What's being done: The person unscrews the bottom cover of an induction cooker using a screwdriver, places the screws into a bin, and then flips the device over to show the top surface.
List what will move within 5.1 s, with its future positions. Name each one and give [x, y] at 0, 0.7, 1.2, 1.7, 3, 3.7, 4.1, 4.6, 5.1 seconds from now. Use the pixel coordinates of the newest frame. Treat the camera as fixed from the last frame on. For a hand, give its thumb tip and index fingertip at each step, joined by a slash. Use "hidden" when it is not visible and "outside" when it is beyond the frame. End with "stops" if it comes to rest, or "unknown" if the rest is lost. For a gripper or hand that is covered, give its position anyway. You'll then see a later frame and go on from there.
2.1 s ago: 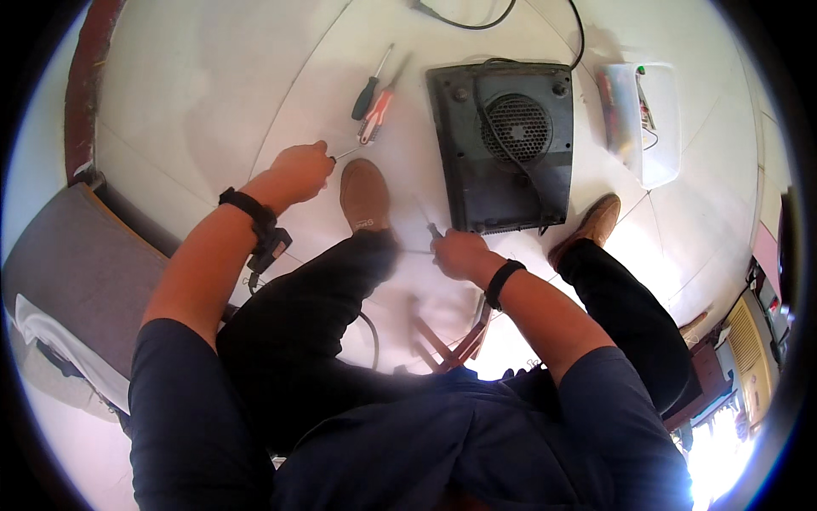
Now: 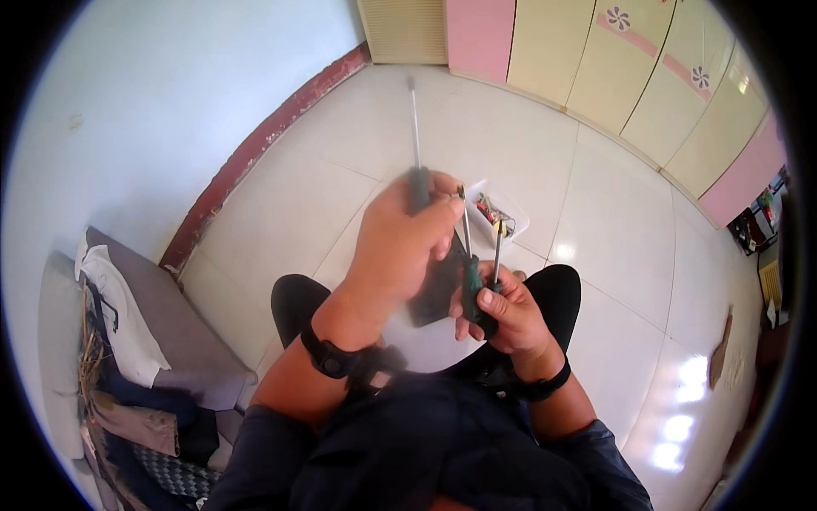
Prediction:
green-handled screwdriver: [419, 170] [466, 209] [469, 215] [468, 222] [443, 243] [455, 248] [457, 248] [457, 248] hidden
pair of dark green screwdrivers: [481, 275] [576, 157] [580, 152] [581, 158] [560, 196] [603, 224] stops
left hand: [454, 201]/[451, 190] [463, 225]/[473, 224] [468, 231]/[475, 228] [470, 237]/[472, 231] [444, 246]/[440, 239] [453, 252]/[451, 245] [454, 252]/[452, 246] [453, 250]/[453, 243] [452, 244]/[457, 244]
right hand: [486, 293]/[463, 272] [544, 178]/[540, 140] [535, 161]/[543, 131] [539, 169]/[545, 138] [567, 190]/[557, 191] [611, 212]/[601, 209] stops

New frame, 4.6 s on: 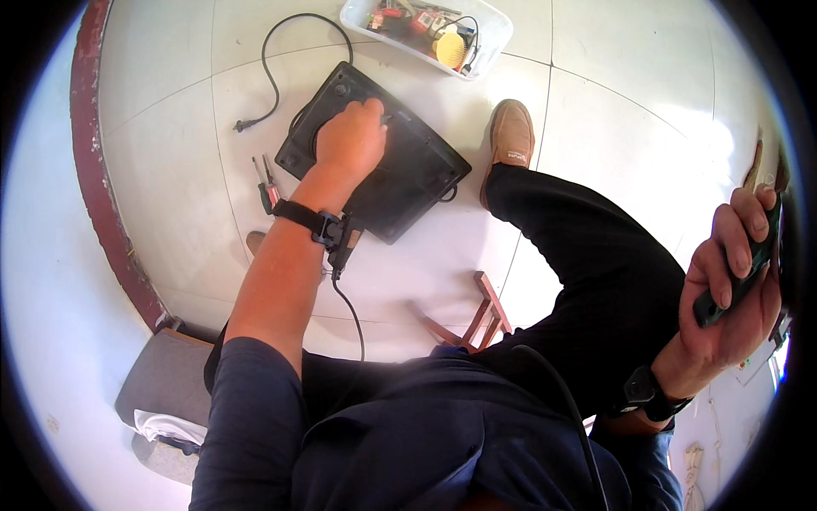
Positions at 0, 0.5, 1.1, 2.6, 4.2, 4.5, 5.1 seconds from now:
left hand: [381, 128]/[374, 116] [372, 121]/[382, 115] [381, 126]/[378, 116] [391, 136]/[394, 131] [397, 125]/[394, 122] [392, 122]/[390, 119] [393, 125]/[388, 112]

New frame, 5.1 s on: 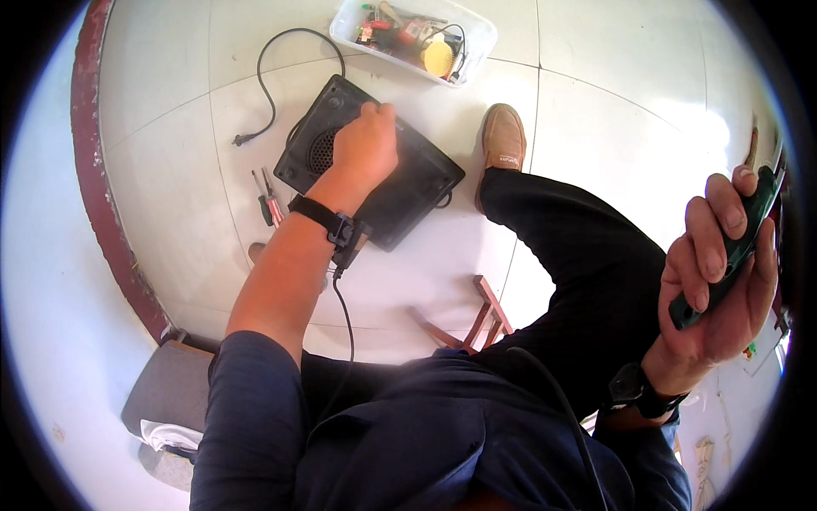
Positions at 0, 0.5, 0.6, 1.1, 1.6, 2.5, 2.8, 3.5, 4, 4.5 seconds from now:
green-handled screwdriver: hidden [368, 129] [336, 123] [310, 102] [326, 95] [328, 93] [309, 62] [468, 8] hidden hidden
pair of dark green screwdrivers: [738, 240] [738, 247] [738, 251] [736, 244] [734, 231] [733, 227] [715, 235] [428, 12] [415, 22] [414, 25]
left hand: [387, 135]/[382, 122] [363, 135]/[351, 129] [334, 131]/[327, 121] [303, 112]/[304, 99] [314, 109]/[321, 96] [324, 92]/[310, 97] [294, 99]/[311, 81] [399, 108]/[385, 92] [247, 189]/[244, 190] [275, 222]/[269, 219]
right hand: [762, 224]/[740, 178] [763, 227]/[742, 187] [761, 227]/[742, 188] [759, 229]/[741, 182] [755, 220]/[736, 177] [761, 213]/[728, 158] [721, 179]/[669, 115] [439, 46]/[465, 36] [441, 42]/[446, 27] [465, 35]/[462, 14]

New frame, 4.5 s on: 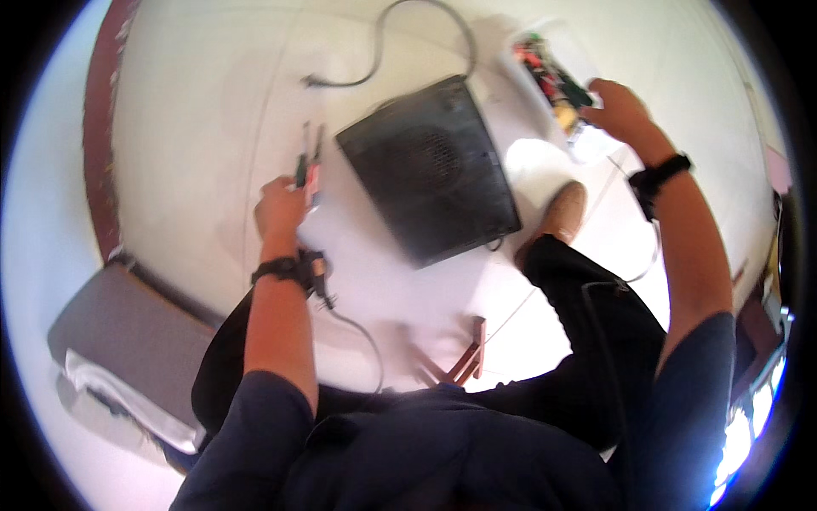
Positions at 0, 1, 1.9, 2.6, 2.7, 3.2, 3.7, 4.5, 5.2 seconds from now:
small dark-handled screwdriver: [303, 160] [286, 161] hidden hidden hidden hidden hidden hidden hidden
red and silver screwdriver: [314, 175] [314, 175] [314, 175] [327, 171] [328, 170] [324, 181] [320, 184] [318, 192] [318, 192]
left hand: [299, 191]/[289, 184] [298, 175]/[293, 172] [384, 152]/[379, 149] [333, 195]/[334, 187] [338, 197]/[339, 188] [340, 191]/[334, 183] [338, 193]/[328, 186] [372, 196]/[378, 202] [362, 179]/[362, 187]
right hand: [587, 111]/[591, 90] [577, 79]/[581, 70] [564, 115]/[567, 96] [578, 89]/[583, 78] [577, 87]/[582, 77] [565, 73]/[569, 59] [483, 167]/[491, 154] [497, 183]/[516, 189] [506, 188]/[503, 209]

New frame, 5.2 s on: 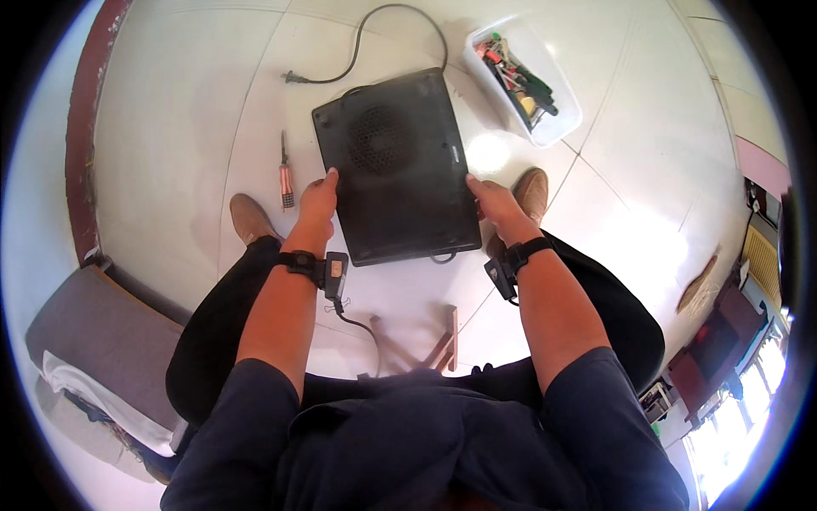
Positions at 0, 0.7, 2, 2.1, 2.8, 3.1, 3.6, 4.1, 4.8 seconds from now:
black induction cooker: [397, 169] [364, 120] hidden hidden hidden hidden hidden hidden hidden
left hand: [335, 168]/[335, 179] [359, 232]/[304, 154] unknown
right hand: [470, 174]/[468, 196] [398, 94]/[398, 109] [722, 277]/[703, 275] [717, 284]/[698, 281] unknown

